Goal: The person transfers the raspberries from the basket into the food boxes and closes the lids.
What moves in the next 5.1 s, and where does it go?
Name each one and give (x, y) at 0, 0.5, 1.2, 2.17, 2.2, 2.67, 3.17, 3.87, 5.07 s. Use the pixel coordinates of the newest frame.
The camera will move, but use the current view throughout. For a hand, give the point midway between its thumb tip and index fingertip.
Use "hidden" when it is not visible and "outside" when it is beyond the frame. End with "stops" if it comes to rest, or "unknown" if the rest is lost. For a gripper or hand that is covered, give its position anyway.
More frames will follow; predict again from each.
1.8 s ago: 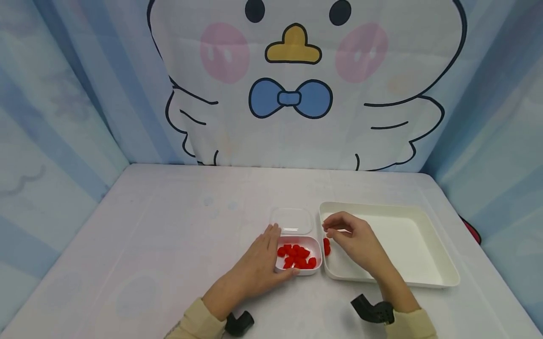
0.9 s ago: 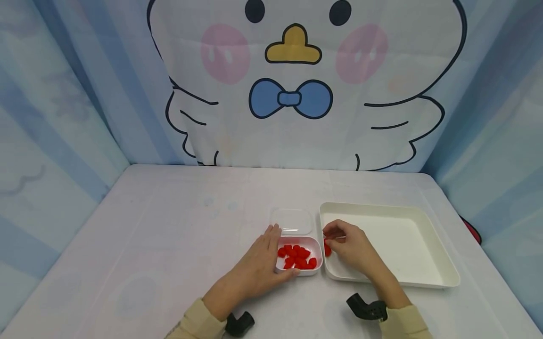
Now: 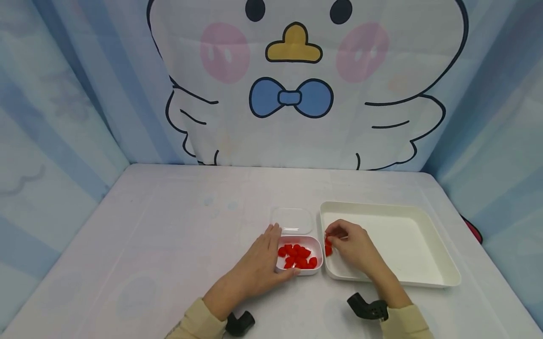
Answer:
red raspberry: (328, 241) (329, 235) (322, 235) (314, 254) stops
right hand: (329, 235) (330, 228) (322, 229) (310, 237) (310, 236) (320, 231) (327, 230) (327, 238) (329, 244)

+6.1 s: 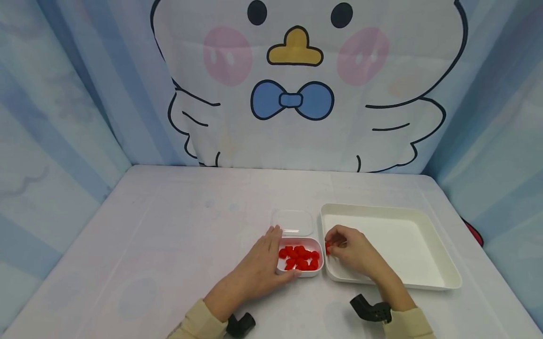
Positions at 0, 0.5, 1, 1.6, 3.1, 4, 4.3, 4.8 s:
red raspberry: (328, 250) (331, 245) (332, 239) (326, 235) hidden hidden hidden hidden
right hand: (329, 244) (331, 242) (332, 234) (328, 232) (319, 235) (311, 216) (308, 212) (302, 213)

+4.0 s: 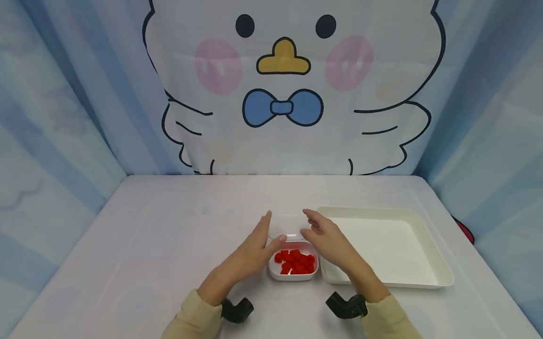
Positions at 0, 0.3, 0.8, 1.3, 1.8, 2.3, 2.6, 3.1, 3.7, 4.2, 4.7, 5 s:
clear plastic food box lid: (289, 227) (289, 227) (289, 227) (289, 227) (285, 226) (282, 223) (281, 218) (281, 212) (287, 218) (289, 226) (293, 240) (293, 248)
left hand: (281, 225) (277, 216) stops
right hand: (304, 219) (300, 215) (296, 217) (293, 220) (293, 223) (293, 215) (295, 209) (303, 204) (305, 207) (308, 217) (313, 238) (314, 250)

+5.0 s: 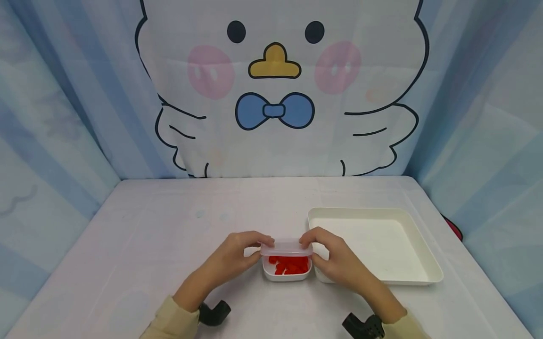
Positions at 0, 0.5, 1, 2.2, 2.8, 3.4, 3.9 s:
clear plastic food box lid: (287, 248) (287, 258) stops
left hand: (272, 250) (275, 267) (285, 259) stops
right hand: (307, 249) (303, 265) (292, 262) stops

